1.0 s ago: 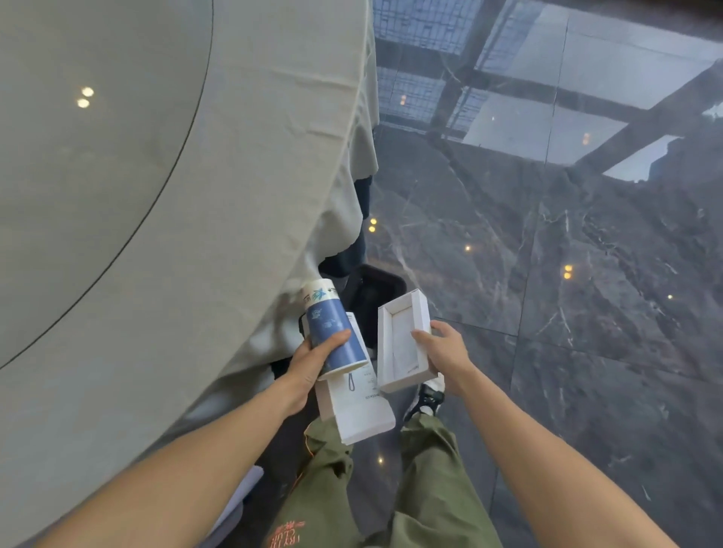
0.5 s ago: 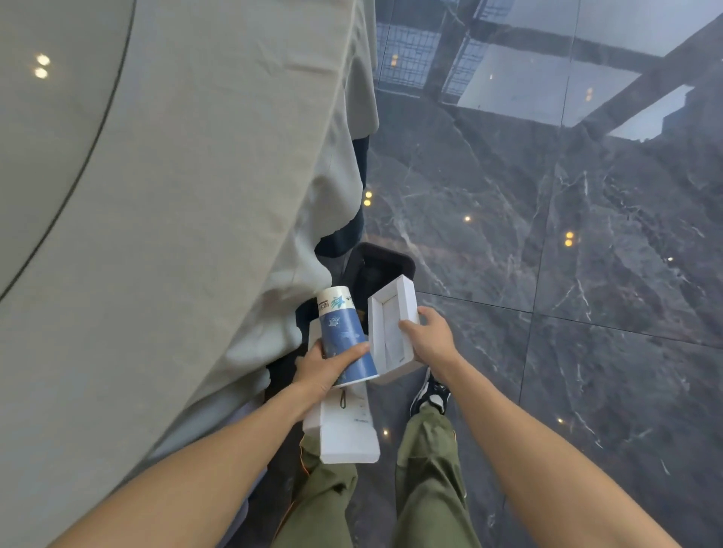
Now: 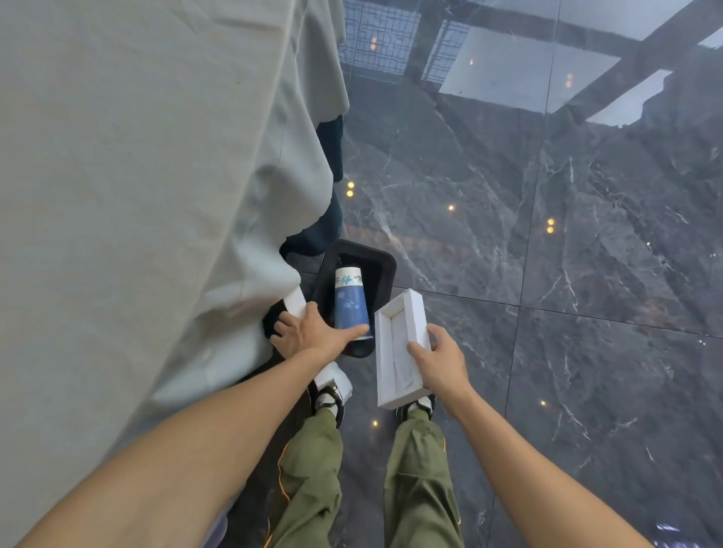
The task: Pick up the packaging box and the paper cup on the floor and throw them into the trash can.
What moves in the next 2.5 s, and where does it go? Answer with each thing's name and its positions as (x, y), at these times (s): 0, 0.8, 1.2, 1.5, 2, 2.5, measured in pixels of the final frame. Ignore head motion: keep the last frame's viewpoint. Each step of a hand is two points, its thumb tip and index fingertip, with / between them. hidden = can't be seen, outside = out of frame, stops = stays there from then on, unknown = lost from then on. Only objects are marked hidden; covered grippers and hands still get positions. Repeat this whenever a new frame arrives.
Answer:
white inner box tray: (401, 348) (357, 310) (341, 274) stops
white printed packaging box with flap: (324, 368) (310, 350) (331, 343) (351, 348) (332, 302) (332, 302)
left hand: (362, 329)/(313, 312) (314, 349)/(278, 305) (331, 332)/(313, 323) (341, 353)/(329, 347) (343, 337)/(339, 329) (343, 342)/(332, 318)
right hand: (412, 344)/(420, 329) (374, 314)/(392, 308) (366, 361)/(358, 363) (379, 344)/(383, 349) (369, 328)/(380, 330) (372, 347)/(375, 338)

